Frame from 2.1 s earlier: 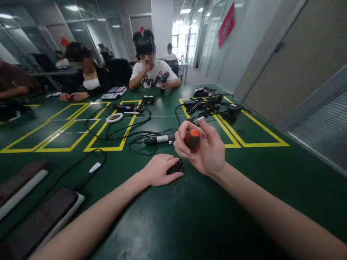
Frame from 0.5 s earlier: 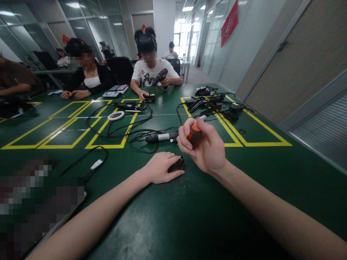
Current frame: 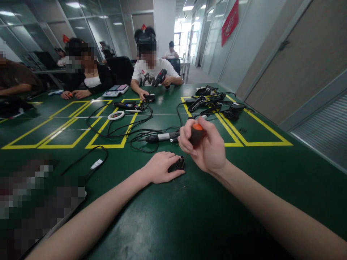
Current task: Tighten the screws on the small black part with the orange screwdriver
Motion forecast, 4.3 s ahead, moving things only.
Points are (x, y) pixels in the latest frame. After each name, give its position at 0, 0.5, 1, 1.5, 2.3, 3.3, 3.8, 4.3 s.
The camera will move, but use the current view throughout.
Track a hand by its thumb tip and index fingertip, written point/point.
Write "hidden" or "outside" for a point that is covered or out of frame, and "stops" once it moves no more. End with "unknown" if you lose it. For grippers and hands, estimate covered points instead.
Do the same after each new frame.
right hand: (198, 112)/(190, 137) (198, 115)/(192, 142) (199, 113)/(189, 138) (199, 116)/(190, 132) (202, 111)/(191, 137) (201, 116)/(191, 132) (202, 114)/(193, 129) (196, 118)/(191, 132)

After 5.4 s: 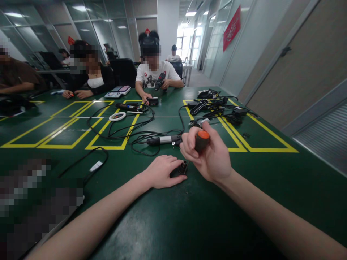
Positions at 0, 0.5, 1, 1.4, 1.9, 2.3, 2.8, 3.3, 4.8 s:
right hand: (204, 117)/(193, 148) (207, 115)/(196, 146) (206, 116)/(196, 143) (203, 116)/(199, 146) (204, 115)/(198, 143) (205, 115)/(198, 144) (204, 114)/(199, 142) (206, 112)/(201, 140) (207, 114)/(198, 140)

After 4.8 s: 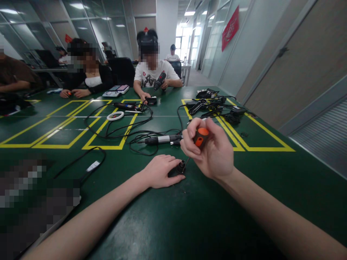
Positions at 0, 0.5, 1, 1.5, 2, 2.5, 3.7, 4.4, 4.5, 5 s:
right hand: (204, 112)/(196, 139) (201, 116)/(195, 136) (200, 117)/(195, 135) (198, 117)/(195, 133) (199, 117)/(194, 136) (199, 115)/(193, 138) (199, 121)/(193, 134) (202, 115)/(193, 147) (204, 118)/(192, 143) (207, 118)/(197, 146)

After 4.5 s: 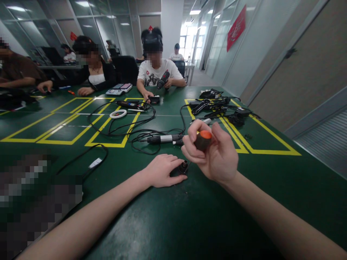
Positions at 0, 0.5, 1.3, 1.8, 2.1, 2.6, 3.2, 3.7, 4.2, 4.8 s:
orange and black screwdriver: (202, 142) (205, 141) (202, 151) (201, 149) (202, 147) (201, 145) (200, 143) (202, 144) stops
right hand: (211, 118)/(197, 142) (214, 117)/(202, 146) (207, 143)/(195, 151) (195, 148)/(186, 148) (186, 139)/(193, 141) (189, 139)/(192, 140) (191, 143)/(192, 140) (191, 139)/(195, 142) (196, 139)/(192, 137) (188, 139)/(197, 144)

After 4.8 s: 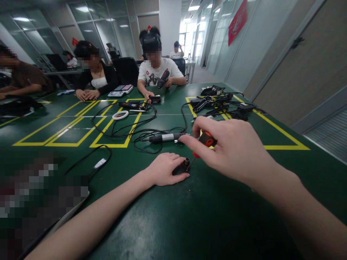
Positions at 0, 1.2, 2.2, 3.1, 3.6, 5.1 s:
orange and black screwdriver: (203, 143) (196, 139) (206, 137) (204, 143) (206, 138) (207, 138)
right hand: (188, 137)/(198, 141) (195, 136)/(189, 139) (202, 123)/(203, 133) (204, 119)/(200, 141) (206, 116)/(203, 136) (206, 117)/(203, 137)

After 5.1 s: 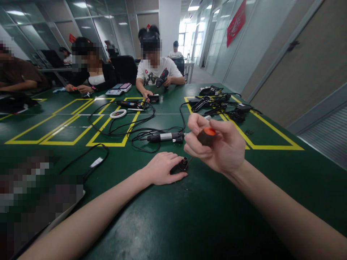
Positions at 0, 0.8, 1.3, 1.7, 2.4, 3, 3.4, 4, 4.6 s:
orange and black screwdriver: (205, 137) (204, 133) (203, 133) (200, 136) (204, 132) (202, 133) (201, 133) (198, 131) (199, 137)
left hand: (187, 176)/(182, 166) (187, 176)/(181, 167) (186, 176)/(182, 166) (186, 175)/(182, 165) (187, 176)/(182, 166) (187, 176)/(182, 166) (187, 176)/(182, 166) (189, 182)/(183, 166) (190, 190)/(184, 165)
right hand: (205, 115)/(201, 136) (196, 110)/(205, 142) (197, 108)/(201, 141) (197, 115)/(199, 138) (196, 112)/(205, 140) (194, 114)/(204, 145) (198, 108)/(200, 138) (196, 110)/(199, 137) (199, 112)/(194, 135)

